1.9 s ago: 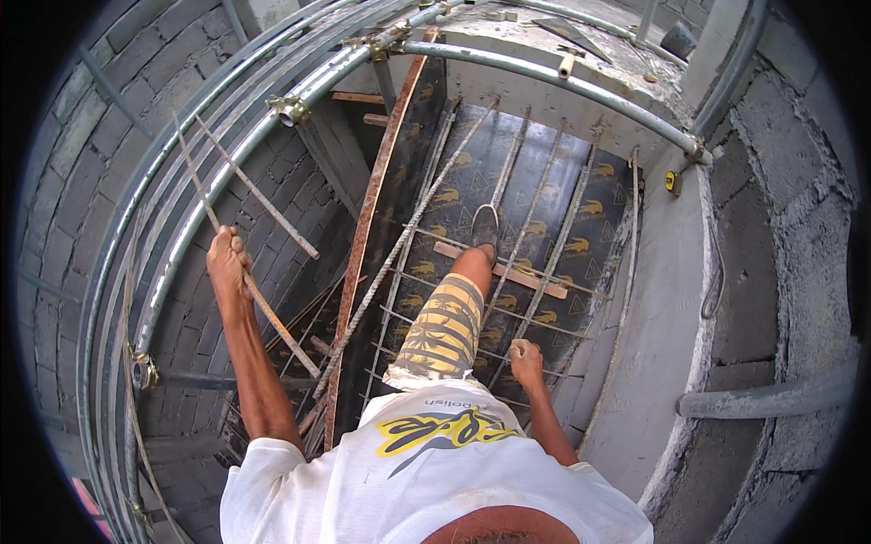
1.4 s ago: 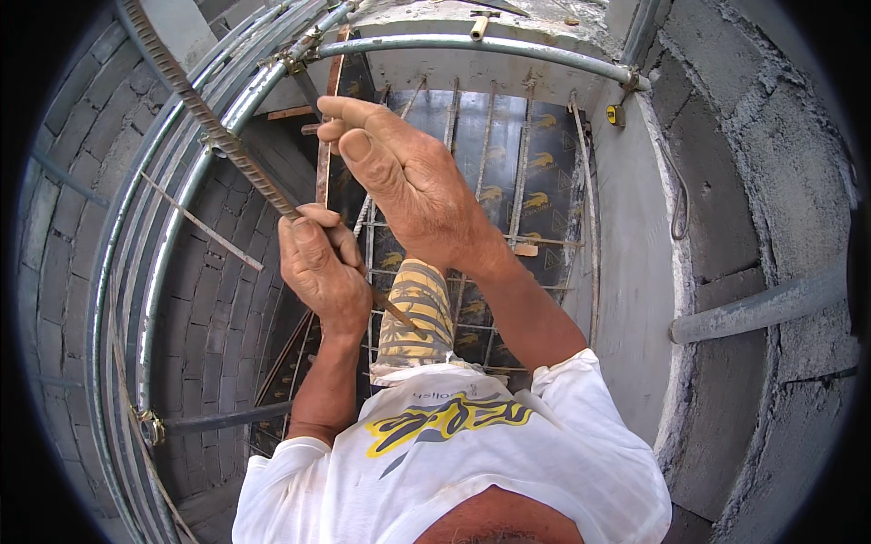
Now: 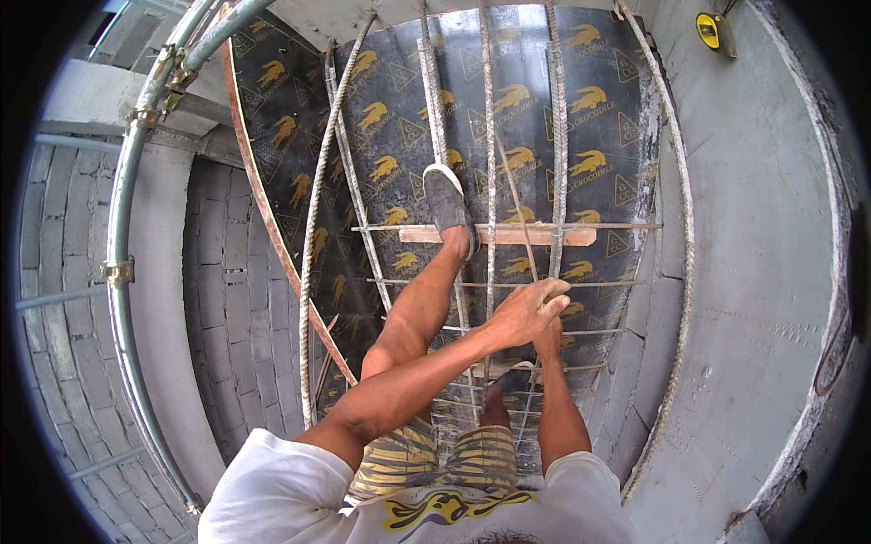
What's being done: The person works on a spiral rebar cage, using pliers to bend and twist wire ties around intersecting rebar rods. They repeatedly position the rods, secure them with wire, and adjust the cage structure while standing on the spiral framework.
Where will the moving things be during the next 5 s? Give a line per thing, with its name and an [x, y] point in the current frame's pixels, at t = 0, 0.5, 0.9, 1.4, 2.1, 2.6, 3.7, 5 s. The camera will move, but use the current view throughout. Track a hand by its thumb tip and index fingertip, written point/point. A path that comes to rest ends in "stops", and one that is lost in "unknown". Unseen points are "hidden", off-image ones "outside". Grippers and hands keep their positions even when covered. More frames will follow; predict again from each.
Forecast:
short thin rebar rod: [533, 268] [499, 196] [496, 193] [487, 195] [445, 214] [485, 208] [511, 188] [480, 129]
left hand: [564, 300]/[561, 289] [565, 249]/[559, 229] [536, 207]/[534, 191] [460, 183]/[453, 169] [449, 207]/[429, 202] [441, 198]/[422, 194] [441, 227]/[430, 233] [441, 124]/[434, 119]
right hand: [541, 304]/[537, 301] [514, 215]/[514, 211] [504, 200]/[494, 190] [490, 199]/[487, 195] [598, 232]/[583, 233] [585, 223]/[576, 214] [575, 156]/[569, 155] [608, 133]/[601, 141]

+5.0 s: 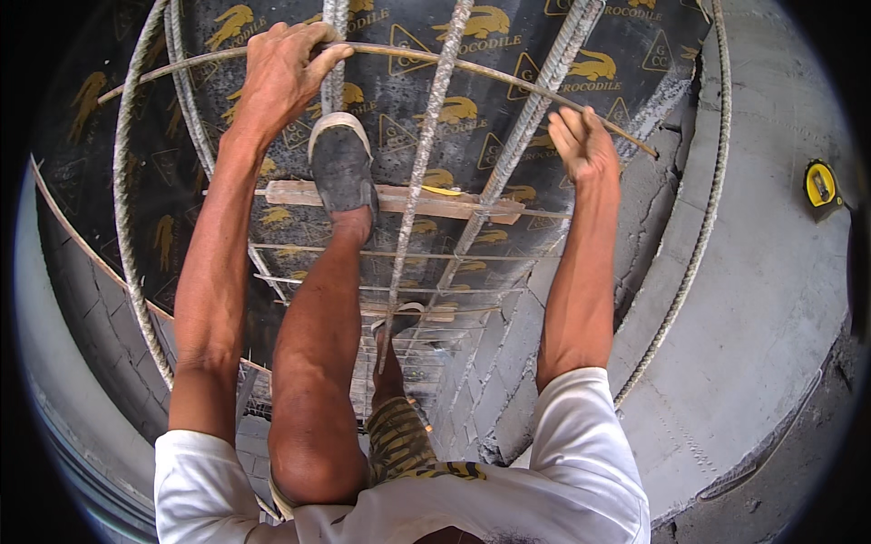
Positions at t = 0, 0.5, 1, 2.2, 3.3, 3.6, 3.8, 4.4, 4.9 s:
short thin rebar rod: [404, 53] [417, 73] [422, 74] [417, 73] [408, 62] stops
left hand: [345, 54]/[332, 41] [342, 67]/[330, 63] [353, 73]/[335, 74] [372, 74]/[348, 78] [232, 202]/[185, 172] [182, 279]/[150, 263] [186, 273]/[158, 259] [195, 292]/[153, 266] [190, 303]/[154, 276]
right hand: [593, 113]/[574, 113] [598, 115]/[583, 113] [587, 113]/[574, 111] [445, 329]/[441, 329] [638, 277]/[682, 264] [628, 264]/[680, 250] [628, 260]/[680, 245] [629, 270]/[681, 254] [723, 240]/[753, 242]

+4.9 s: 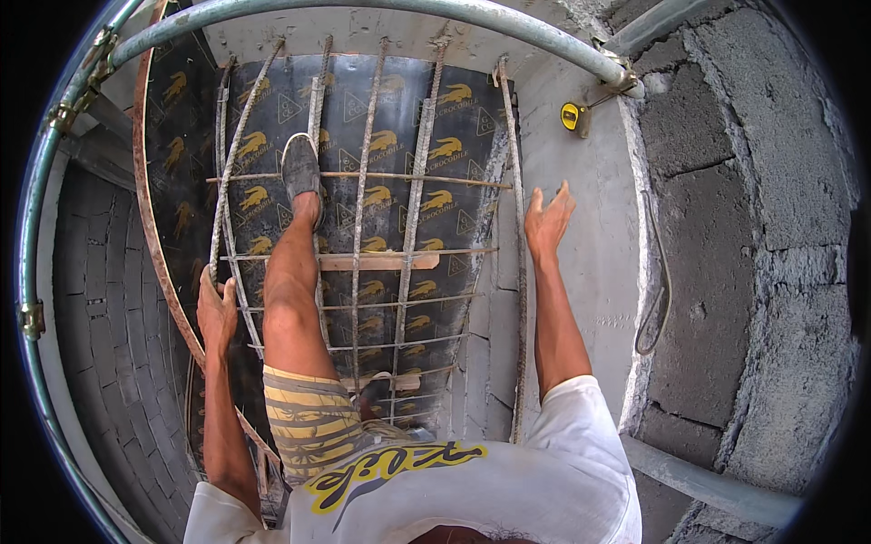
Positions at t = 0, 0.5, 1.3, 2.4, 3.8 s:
yellow tape measure: [574, 117] [572, 111] [364, 205] [278, 237] [246, 190]
left hand: [229, 280]/[205, 265] [235, 285]/[207, 266] [278, 281]/[243, 241] [283, 300]/[285, 295] [252, 288]/[253, 290]
right hand: [537, 192]/[567, 183] [569, 109]/[587, 120] [393, 185]/[391, 175] [268, 238]/[275, 241] [232, 186]/[238, 184]

